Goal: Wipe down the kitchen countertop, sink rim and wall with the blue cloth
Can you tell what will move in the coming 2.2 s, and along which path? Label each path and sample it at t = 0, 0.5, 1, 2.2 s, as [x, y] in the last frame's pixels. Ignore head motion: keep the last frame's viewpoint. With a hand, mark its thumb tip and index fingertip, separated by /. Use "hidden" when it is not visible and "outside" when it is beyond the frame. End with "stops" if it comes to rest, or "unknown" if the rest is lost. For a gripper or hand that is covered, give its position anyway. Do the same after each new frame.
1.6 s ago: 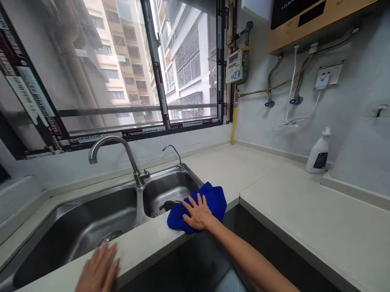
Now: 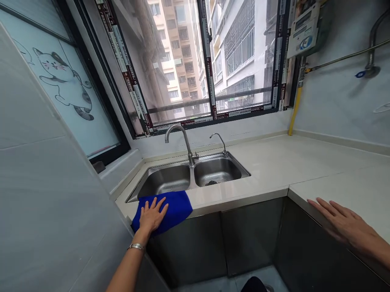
blue cloth: [162, 212] [141, 208] [128, 207] [201, 197]
left hand: [165, 207]/[163, 198] [150, 196]/[140, 198] [143, 194]/[128, 200] [216, 201]/[210, 189]

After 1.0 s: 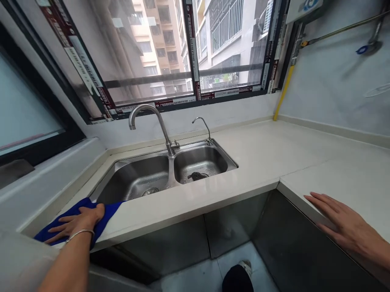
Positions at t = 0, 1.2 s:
blue cloth: [78, 222] [180, 202]
left hand: [102, 201]/[79, 212] [199, 205]/[191, 189]

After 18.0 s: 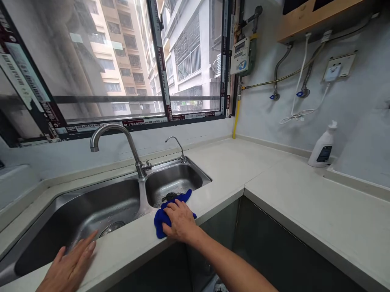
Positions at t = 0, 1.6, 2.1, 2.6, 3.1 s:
blue cloth: [171, 214] [205, 196] [228, 183] [215, 199] [145, 244]
right hand: [161, 227]/[163, 211] [217, 211]/[208, 197] [241, 195]/[230, 182] [219, 212]/[210, 197] [148, 272]/[139, 247]

